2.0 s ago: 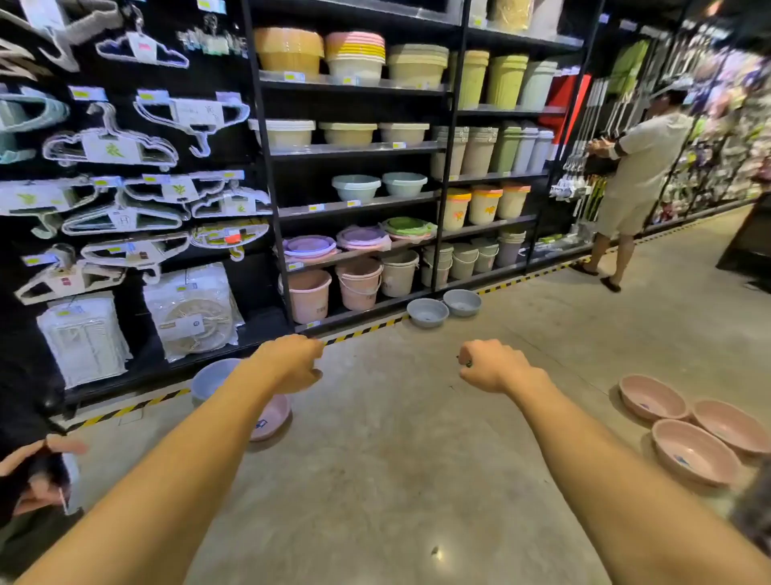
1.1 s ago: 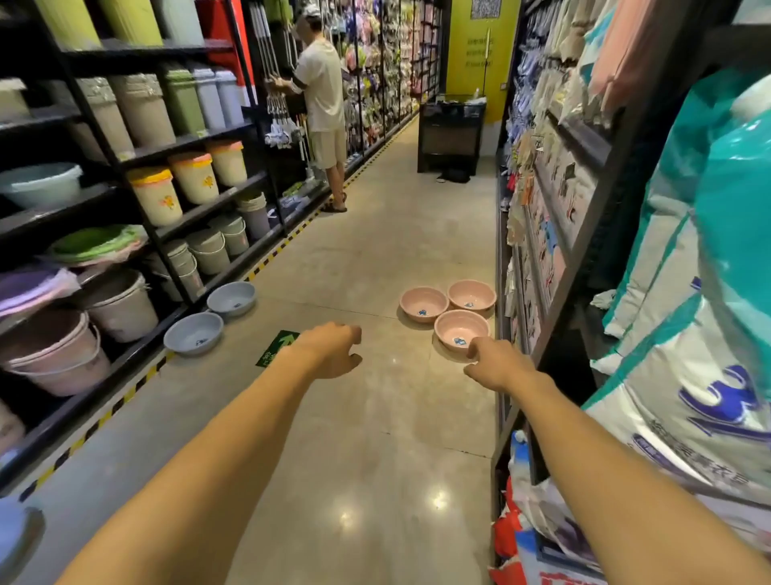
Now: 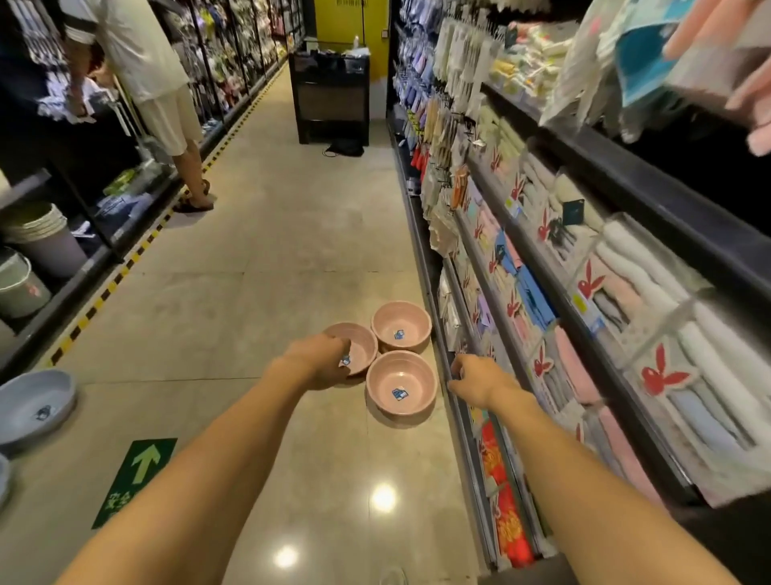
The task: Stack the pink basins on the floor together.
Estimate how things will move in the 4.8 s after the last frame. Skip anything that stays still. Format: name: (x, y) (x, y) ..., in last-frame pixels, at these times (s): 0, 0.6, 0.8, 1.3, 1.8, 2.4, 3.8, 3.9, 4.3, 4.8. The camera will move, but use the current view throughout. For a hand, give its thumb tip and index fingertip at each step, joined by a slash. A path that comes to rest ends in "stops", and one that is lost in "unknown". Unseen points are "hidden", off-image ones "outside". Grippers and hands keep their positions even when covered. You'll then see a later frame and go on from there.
pink plastic basin: (401, 384) (401, 384) (401, 384) (401, 384) (401, 383) (407, 384) (346, 349) stops
left hand: (349, 367)/(343, 351) (365, 268)/(362, 264) (364, 264)/(362, 261) (376, 334)/(369, 334) (377, 376)/(368, 382) (374, 372)/(369, 378) (313, 345)/(306, 351) (313, 346)/(307, 352) (314, 349)/(307, 356) (319, 358)/(314, 363)
right hand: (449, 383)/(453, 372) (426, 279)/(429, 278) (423, 272)/(426, 273) (426, 333)/(430, 332) (431, 372)/(436, 374) (436, 373)/(440, 375) (374, 335)/(379, 334) (374, 336)/(380, 336) (374, 340)/(377, 339) (372, 347)/(377, 349)

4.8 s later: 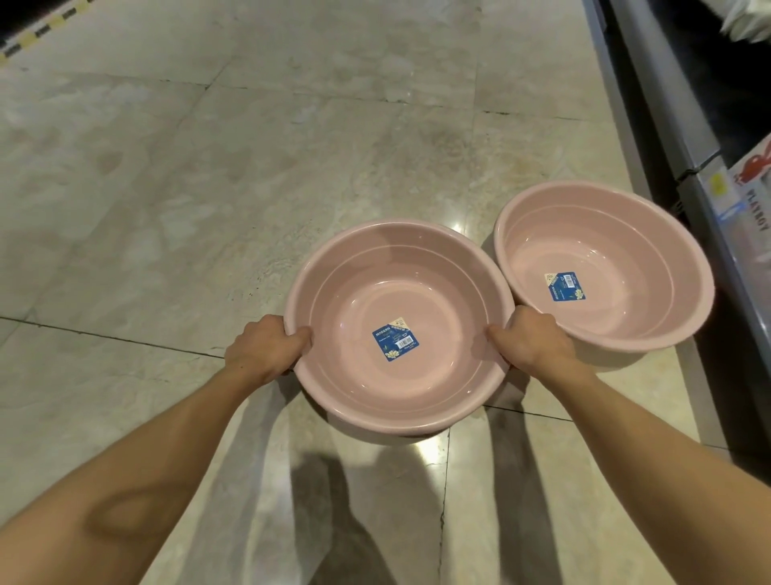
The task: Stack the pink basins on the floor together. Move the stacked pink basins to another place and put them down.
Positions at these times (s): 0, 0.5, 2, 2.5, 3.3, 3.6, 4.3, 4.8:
pink plastic basin: (400, 326) (389, 291) (600, 260) (597, 265) (596, 264) (594, 219) hidden hidden
pink plastic basin: (400, 338) (388, 304) (591, 273) hidden hidden hidden hidden hidden
pink plastic basin: (604, 265) (604, 265) (604, 265) (599, 270) (592, 278) (589, 234) hidden hidden
left hand: (310, 333)/(297, 345) (289, 295)/(279, 310) (508, 242)/(486, 255) (507, 238)/(492, 259) (518, 286)/(507, 298) (502, 247)/(495, 261) unknown
right hand: (490, 325)/(505, 332) (500, 285)/(515, 291) (703, 292)/(707, 290) (691, 304)/(701, 314) (639, 331)/(633, 328) (650, 286)/(646, 285) unknown

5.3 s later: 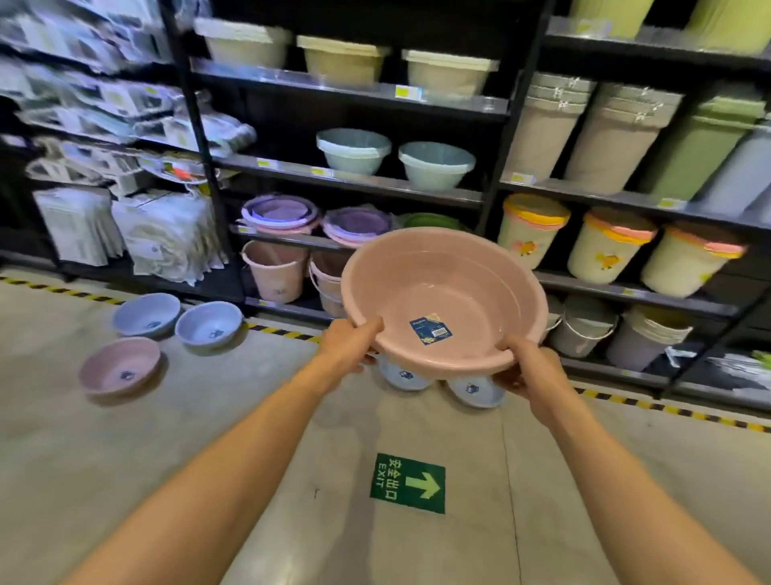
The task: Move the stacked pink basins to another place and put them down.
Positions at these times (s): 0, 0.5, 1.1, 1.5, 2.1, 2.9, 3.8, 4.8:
pink plastic basin: (443, 302) (308, 257) (164, 257) (92, 243) (54, 257) (117, 359) (122, 372) (120, 375)
left hand: (380, 323)/(376, 333) (257, 278)/(258, 292) (118, 276)/(125, 289) (29, 254)/(38, 265) (6, 261)/(11, 268) (89, 370)/(92, 379) (100, 389)/(102, 401) (125, 319)/(119, 327)
right hand: (497, 345)/(495, 353) (358, 271)/(358, 276) (219, 249)/(221, 252) (134, 231)/(145, 238) (88, 240)/(92, 245) (139, 349)/(142, 352) (145, 361)/(158, 365) (167, 308)/(174, 313)

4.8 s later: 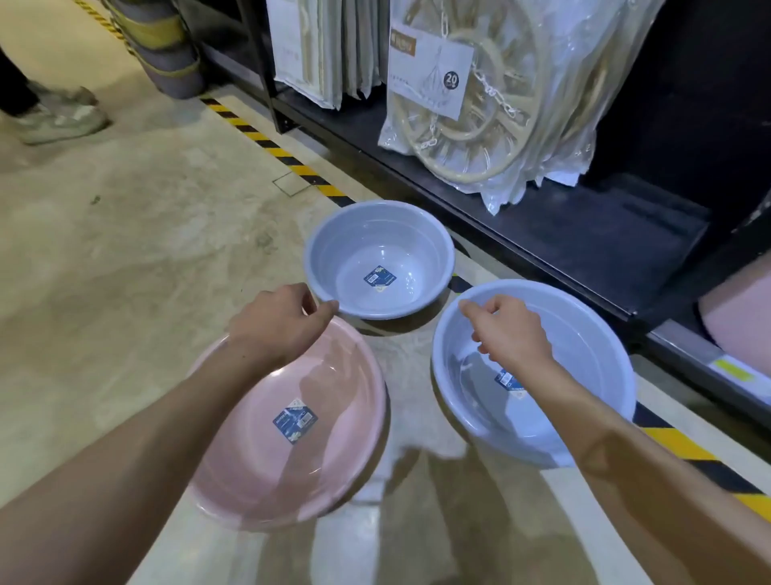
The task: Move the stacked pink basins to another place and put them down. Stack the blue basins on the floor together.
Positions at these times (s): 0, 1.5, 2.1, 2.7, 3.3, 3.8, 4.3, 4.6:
blue plastic basin: (534, 372) (525, 368) (453, 233) (374, 250) (385, 267) (378, 247) (302, 218) (244, 281)
blue plastic basin: (379, 259) (379, 259) (379, 259) (379, 259) (377, 256) (376, 253) (299, 229) (239, 294)
left hand: (335, 297)/(313, 316) (450, 342)/(426, 349) (360, 232)/(344, 259) (302, 258)/(292, 276) (322, 276)/(316, 296) (309, 260)/(305, 277) (210, 254)/(207, 279) (129, 340)/(131, 372)
right hand: (463, 298)/(479, 327) (603, 416)/(604, 428) (539, 260)/(549, 278) (435, 255)/(444, 267) (445, 275)/(453, 286) (440, 258)/(447, 267) (385, 220)/(397, 229) (341, 267)/(352, 276)

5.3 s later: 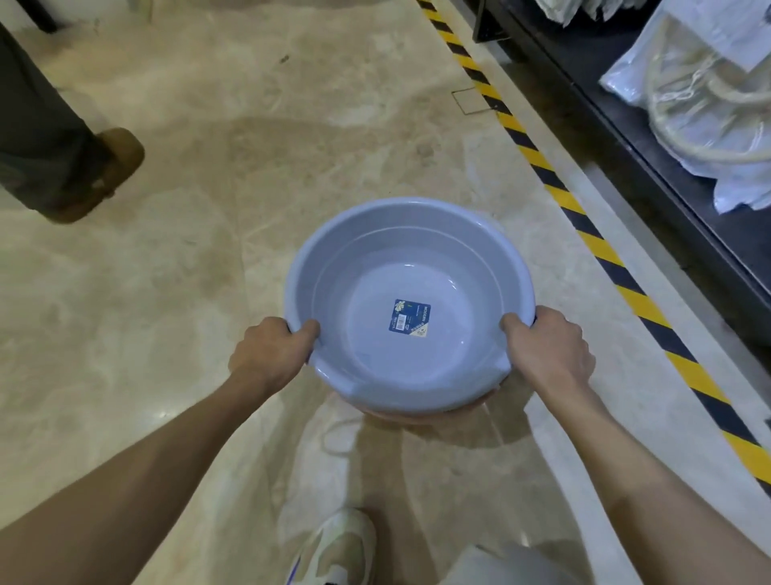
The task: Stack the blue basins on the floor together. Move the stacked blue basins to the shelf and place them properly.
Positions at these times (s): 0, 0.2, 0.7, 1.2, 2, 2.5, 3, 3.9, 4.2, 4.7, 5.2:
blue plastic basin: (410, 305) (414, 317) (412, 317) (411, 318) (554, 346) outside outside outside outside stops
left hand: (313, 325)/(294, 355) (320, 334)/(303, 362) (328, 329)/(315, 352) (330, 321)/(315, 335) (459, 316)/(447, 330) (712, 502)/(663, 495) (738, 559)/(682, 537) outside/(760, 488) outside unknown
right hand: (513, 318)/(519, 332) (509, 339)/(519, 351) (503, 343)/(518, 352) (496, 340)/(513, 349) (672, 424)/(675, 435) outside outside outside unknown

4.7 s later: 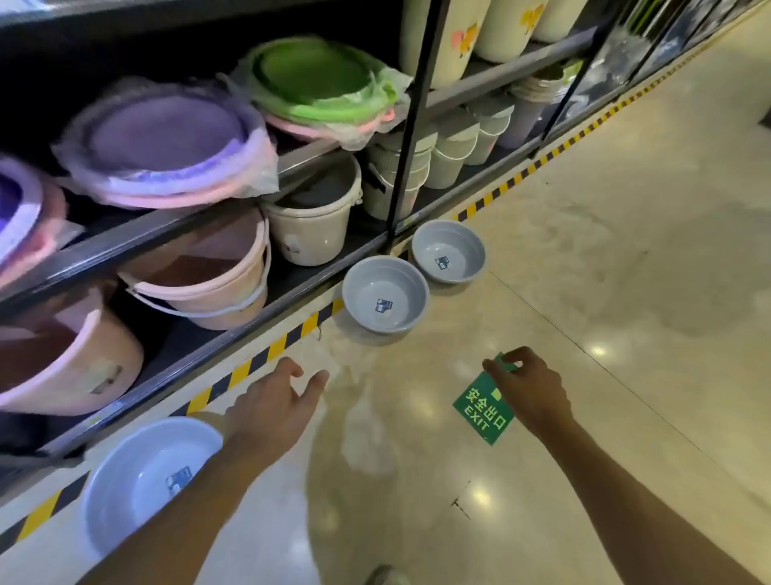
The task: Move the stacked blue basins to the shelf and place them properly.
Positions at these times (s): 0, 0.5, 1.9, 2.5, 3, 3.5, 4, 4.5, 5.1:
grey-blue plastic basin: (448, 251) (448, 251) (452, 252) (448, 258) (447, 238) (404, 271) (385, 298) stops
left hand: (321, 368)/(301, 372) (506, 255)/(479, 274) (438, 258)/(429, 269) (428, 270)/(419, 272) (425, 254)/(417, 257) (393, 296)/(384, 302) (377, 325)/(372, 333) (375, 329)/(373, 337) (386, 332)/(385, 335)
right hand: (486, 360)/(500, 363) (625, 290)/(635, 297) (485, 242)/(492, 242) (478, 244)/(480, 243) (476, 224)/(478, 222) (433, 246)/(433, 244) (407, 267)/(407, 265) (408, 273)/(411, 272) (412, 280)/(408, 277)

